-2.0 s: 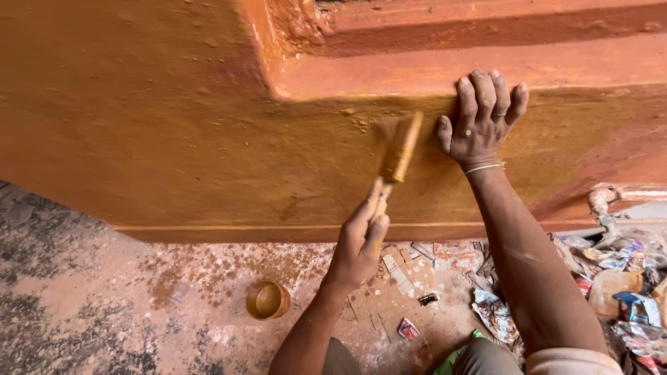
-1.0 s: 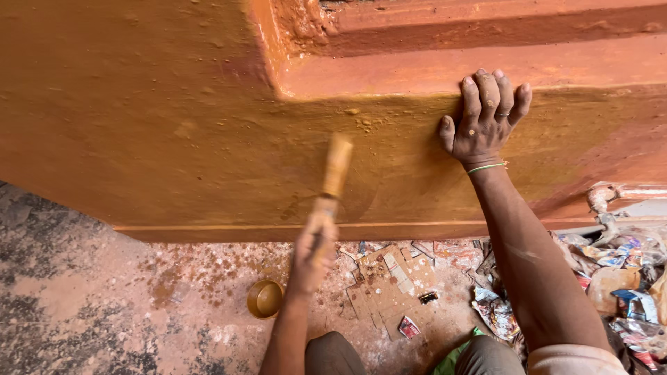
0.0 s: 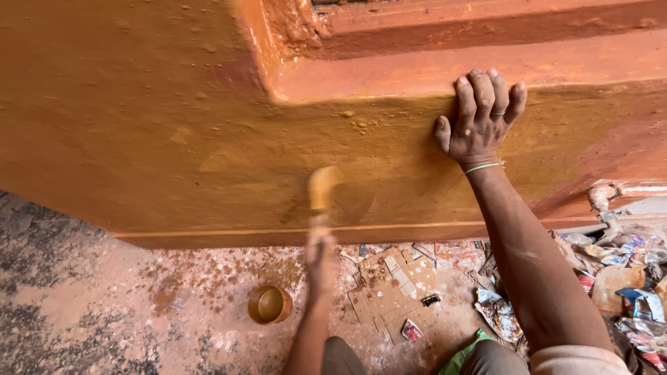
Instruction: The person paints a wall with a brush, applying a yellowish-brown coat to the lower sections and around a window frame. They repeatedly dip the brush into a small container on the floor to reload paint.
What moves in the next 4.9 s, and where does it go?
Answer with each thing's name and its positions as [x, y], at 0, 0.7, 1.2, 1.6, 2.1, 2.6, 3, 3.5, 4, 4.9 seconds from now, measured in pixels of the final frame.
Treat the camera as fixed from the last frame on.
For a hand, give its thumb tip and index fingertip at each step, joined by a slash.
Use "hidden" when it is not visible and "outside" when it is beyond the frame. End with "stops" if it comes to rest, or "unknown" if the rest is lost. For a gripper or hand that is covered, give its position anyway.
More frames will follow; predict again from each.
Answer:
wide paintbrush: [320, 210] [404, 221] [290, 229] [417, 231] [275, 233] [376, 216] [263, 224] [341, 213] [321, 205] [291, 210]
left hand: [329, 233]/[326, 215] [394, 242]/[399, 228] [307, 246]/[309, 239] [405, 258]/[414, 250] [291, 244]/[282, 232] [379, 239]/[377, 224] [285, 238]/[277, 226] [349, 238]/[344, 220] [332, 231]/[321, 213] [304, 233]/[288, 216]

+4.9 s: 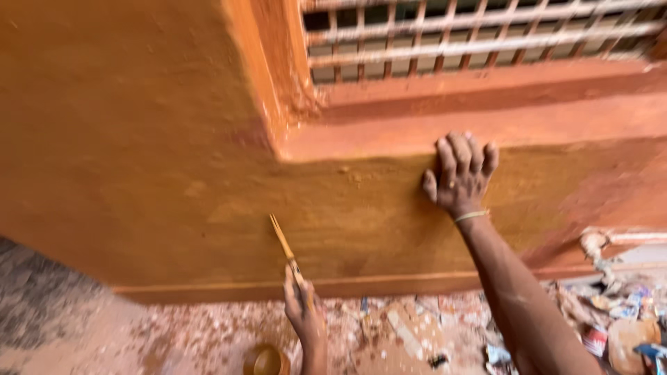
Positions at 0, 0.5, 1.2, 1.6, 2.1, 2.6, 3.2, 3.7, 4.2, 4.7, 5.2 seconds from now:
wide paintbrush: [290, 256] [310, 234] [278, 270] [403, 267] [323, 253] [291, 252] [326, 248] [309, 211] [363, 261] [394, 289] [367, 238]
left hand: [303, 279]/[287, 263] [328, 257]/[315, 242] [304, 283]/[286, 271] [398, 292]/[390, 272] [340, 277]/[327, 260] [312, 280]/[296, 259] [328, 277]/[322, 258] [315, 248]/[305, 226] [369, 296]/[361, 271] [397, 309]/[395, 292] [374, 286]/[360, 255]

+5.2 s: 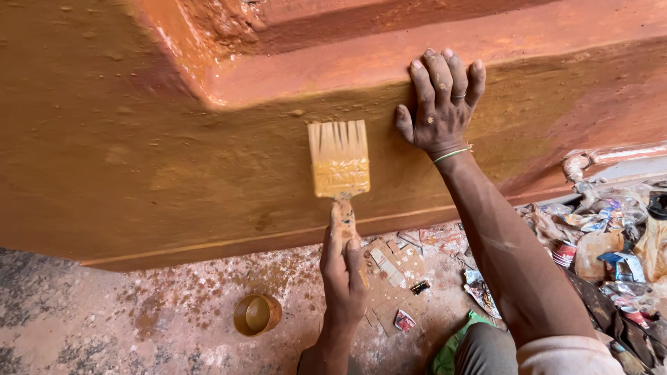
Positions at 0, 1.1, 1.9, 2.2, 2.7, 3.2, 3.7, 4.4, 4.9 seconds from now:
wide paintbrush: [342, 192] [327, 237] [383, 208] [358, 216] [269, 231] [316, 220] [296, 232] [230, 252] [354, 229]
left hand: [352, 242]/[335, 210] [327, 260]/[321, 241] [382, 236]/[376, 214] [352, 258]/[342, 234] [287, 246]/[295, 247] [321, 246]/[312, 232] [307, 243]/[316, 253] [245, 262]/[245, 257] [356, 257]/[351, 243]
right hand: [400, 104]/[416, 63] [401, 97]/[419, 55] [402, 97]/[419, 54] [398, 96]/[418, 52] stops

